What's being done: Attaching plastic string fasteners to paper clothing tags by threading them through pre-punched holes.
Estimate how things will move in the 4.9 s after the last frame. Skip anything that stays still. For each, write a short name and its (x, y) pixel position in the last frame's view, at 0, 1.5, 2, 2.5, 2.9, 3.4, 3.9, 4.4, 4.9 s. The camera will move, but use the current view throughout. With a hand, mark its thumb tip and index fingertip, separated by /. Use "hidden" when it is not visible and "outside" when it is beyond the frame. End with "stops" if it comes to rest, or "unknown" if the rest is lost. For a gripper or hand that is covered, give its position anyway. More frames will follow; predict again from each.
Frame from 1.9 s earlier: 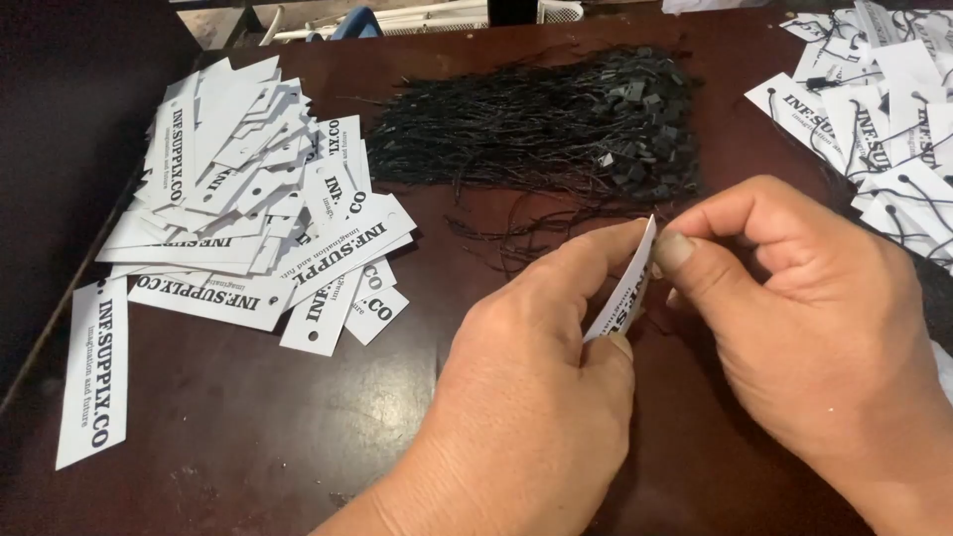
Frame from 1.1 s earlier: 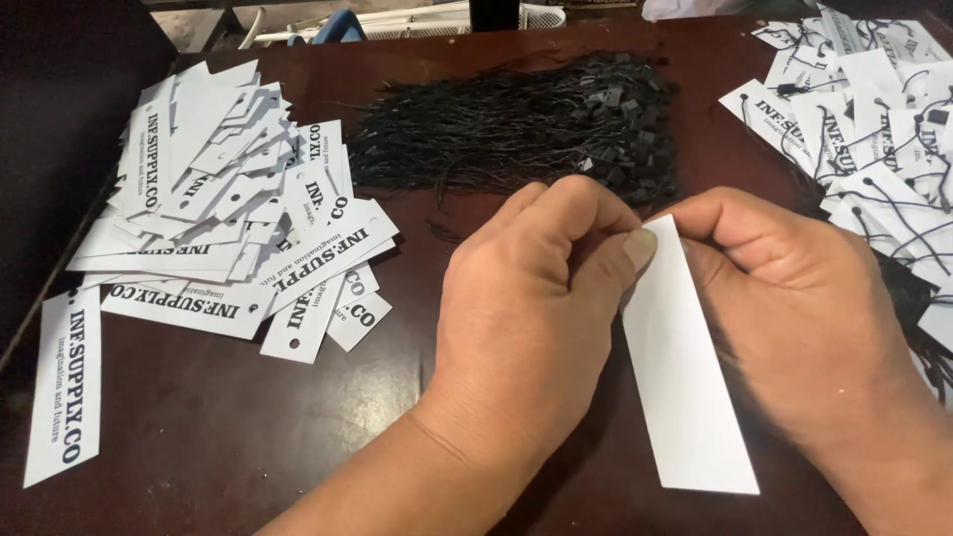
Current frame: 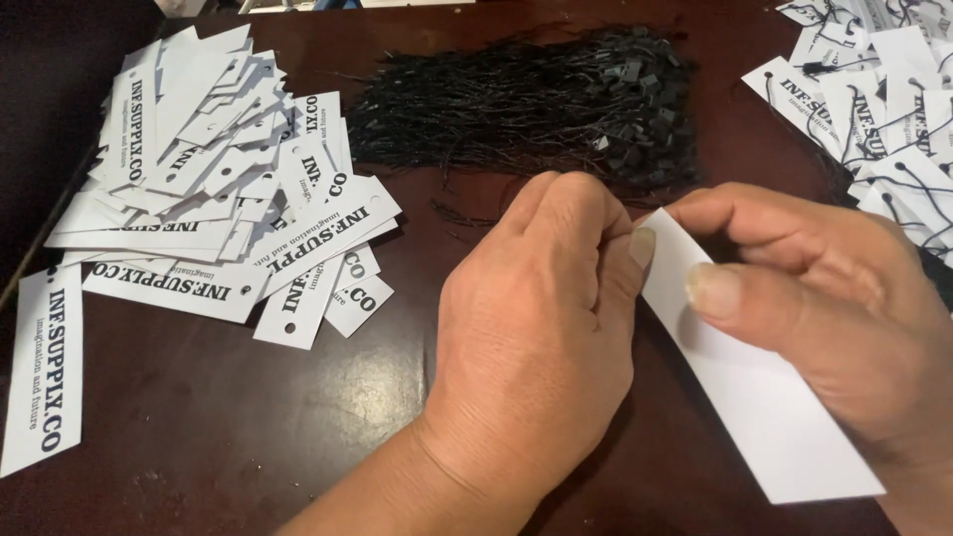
white printed paper tag: (752, 360) hidden (945, 200) hidden hidden hidden hidden hidden hidden
left hand: (634, 243)/(604, 250) (652, 301)/(624, 314) (655, 301)/(628, 312) (632, 248)/(605, 282) (557, 184)/(546, 226) (550, 184)/(545, 224) (626, 275)/(598, 293) (627, 279)/(599, 298) (548, 189)/(544, 208)

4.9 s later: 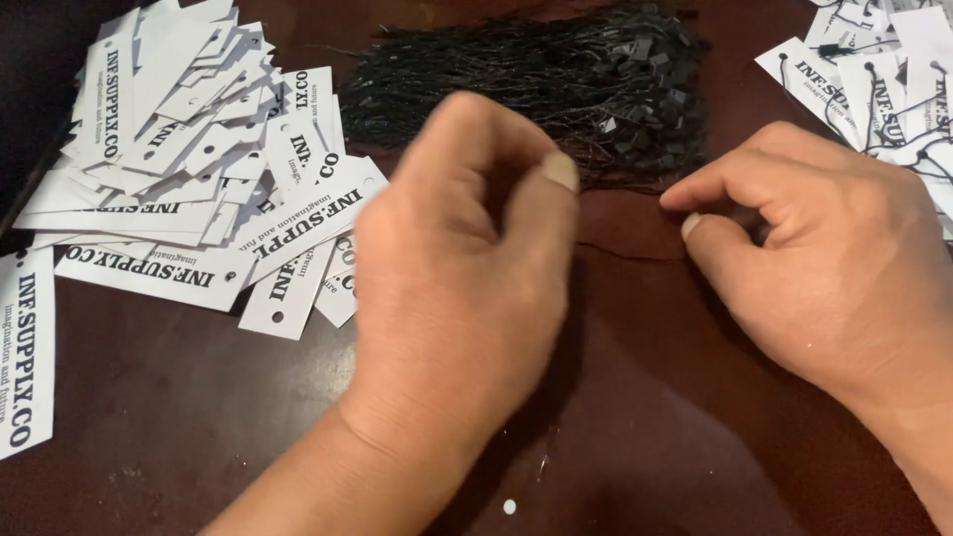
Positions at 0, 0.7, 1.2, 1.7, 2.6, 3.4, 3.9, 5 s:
left hand: (554, 168)/(550, 189) (360, 110)/(358, 79) (362, 110)/(367, 86) (370, 116)/(376, 88) (534, 243)/(516, 265) (497, 241)/(481, 263) (565, 244)/(540, 241) (620, 278)/(558, 268)
right hand: (710, 215)/(674, 204) (552, 321)/(528, 227) (548, 326)/(538, 223) (563, 319)/(548, 247) (732, 179)/(711, 166) (747, 177)/(720, 157) (720, 199)/(697, 165) (709, 200)/(696, 178)

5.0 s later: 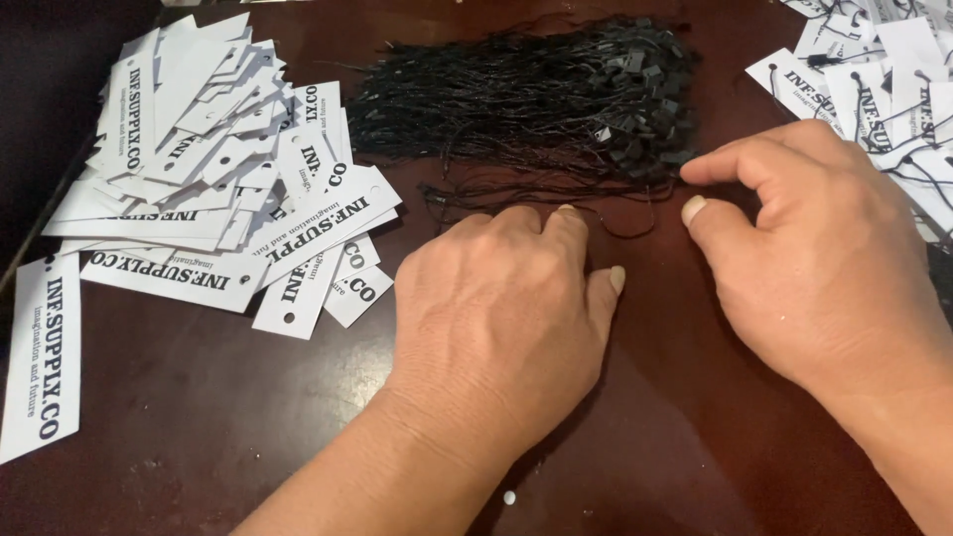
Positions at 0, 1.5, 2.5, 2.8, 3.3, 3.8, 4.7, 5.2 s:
black string fastener: hidden (677, 225) (753, 202) (759, 171) (752, 168) (706, 288) (687, 257) (679, 265)
left hand: (615, 277)/(556, 267) (629, 265)/(589, 254) (645, 217)/(646, 235) (525, 184)/(546, 180) (483, 137)/(467, 154) (615, 207)/(604, 216) (677, 247)/(684, 242) (672, 248)/(631, 291)
right hand: (701, 202)/(688, 182) (755, 185)/(748, 171) (869, 157)/(891, 133) (922, 159)/(926, 123) (921, 162)/(919, 129) (815, 190)/(800, 158) (664, 281)/(680, 275) (664, 277)/(683, 275)

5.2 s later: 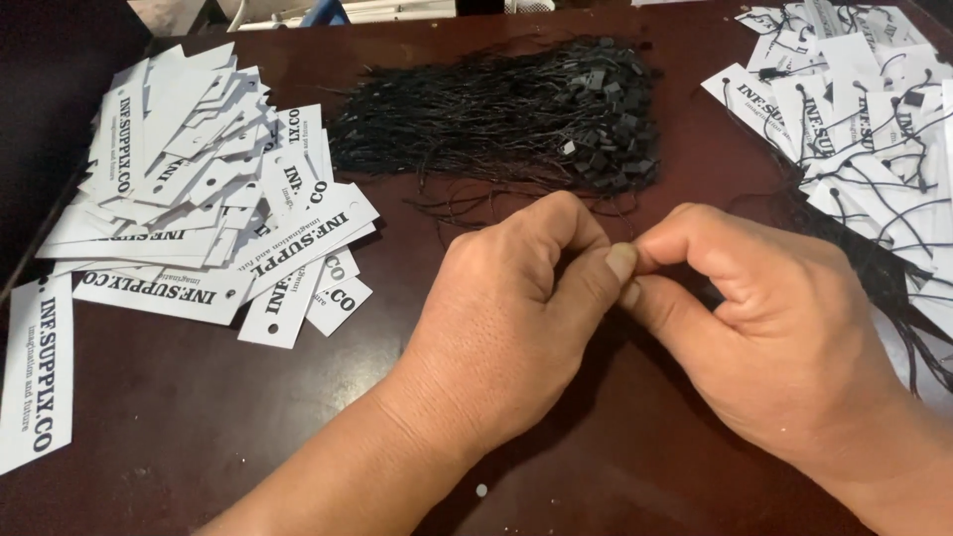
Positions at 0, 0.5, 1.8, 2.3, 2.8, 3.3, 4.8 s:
white printed paper tag: (301, 240) (301, 240) (301, 240) (319, 223) (322, 235) (326, 229) (252, 216)
black string fastener: (631, 268) (619, 296) (613, 289) stops
left hand: (621, 253)/(586, 294) (440, 132)/(428, 150) (233, 190)/(223, 219) (351, 231)/(303, 204) (337, 244)/(307, 238) (341, 246)/(305, 214) (201, 127)/(199, 148)
right hand: (621, 280)/(638, 278) (647, 256)/(647, 264) (649, 246)/(646, 257) (646, 247)/(647, 259) (645, 247)/(647, 259) (641, 247)/(646, 260) (637, 248)/(643, 259)

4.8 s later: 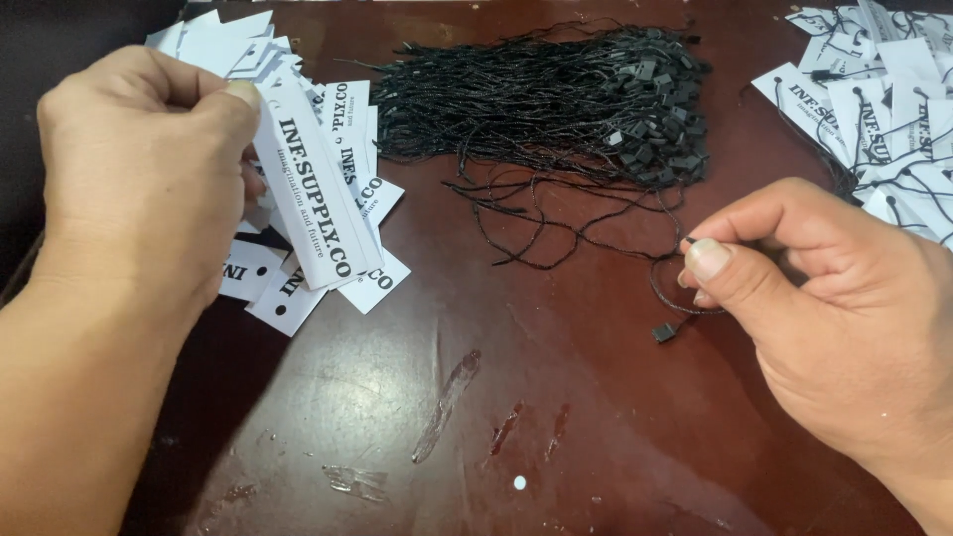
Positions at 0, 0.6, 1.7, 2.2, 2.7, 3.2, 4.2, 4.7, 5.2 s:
white printed paper tag: (308, 182) (274, 187) (565, 228) (633, 230) (592, 253) (644, 343) (747, 195) (744, 211) (742, 214)
black string fastener: (655, 286) (654, 286) (675, 294) (711, 288) (689, 284) (712, 237) (761, 199) (754, 212) (756, 217)
white printed paper tag: (331, 182) (319, 176) (302, 161) stops
left hand: (246, 91)/(244, 112) (218, 118)/(221, 86) (471, 183)/(474, 165) (561, 218)/(538, 191) (539, 155)/(523, 141) (651, 275)/(634, 229) (737, 212)/(759, 203) (721, 245)/(769, 200) (735, 249)/(773, 210)
right hand: (692, 243)/(697, 256) (690, 243)/(693, 255) (717, 226)/(713, 240) (754, 197)/(755, 206) (698, 261)/(697, 274) (718, 230)/(711, 238) (763, 201)/(768, 210) (766, 207)/(764, 222) (766, 207)/(763, 223)

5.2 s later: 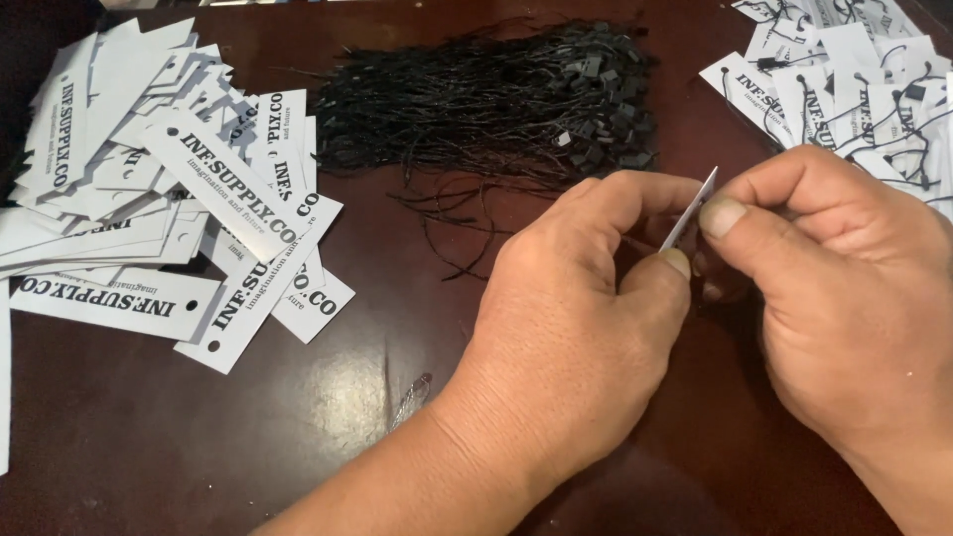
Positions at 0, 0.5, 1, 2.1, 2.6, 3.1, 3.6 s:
white printed paper tag: (685, 217) (688, 224) (693, 311) (755, 350) (754, 356) (760, 364) (752, 354)
left hand: (677, 256)/(713, 214) (680, 263)/(714, 194) (670, 229)/(706, 209) (658, 229)/(641, 269) (655, 225)/(646, 258) (659, 225)/(650, 263) (645, 223)/(631, 257)
right hand: (712, 205)/(710, 221) (717, 195)/(723, 210) (703, 205)/(709, 222) (718, 245)/(661, 253) (702, 219)/(669, 245) (691, 228)/(662, 249) (752, 236)/(642, 254)

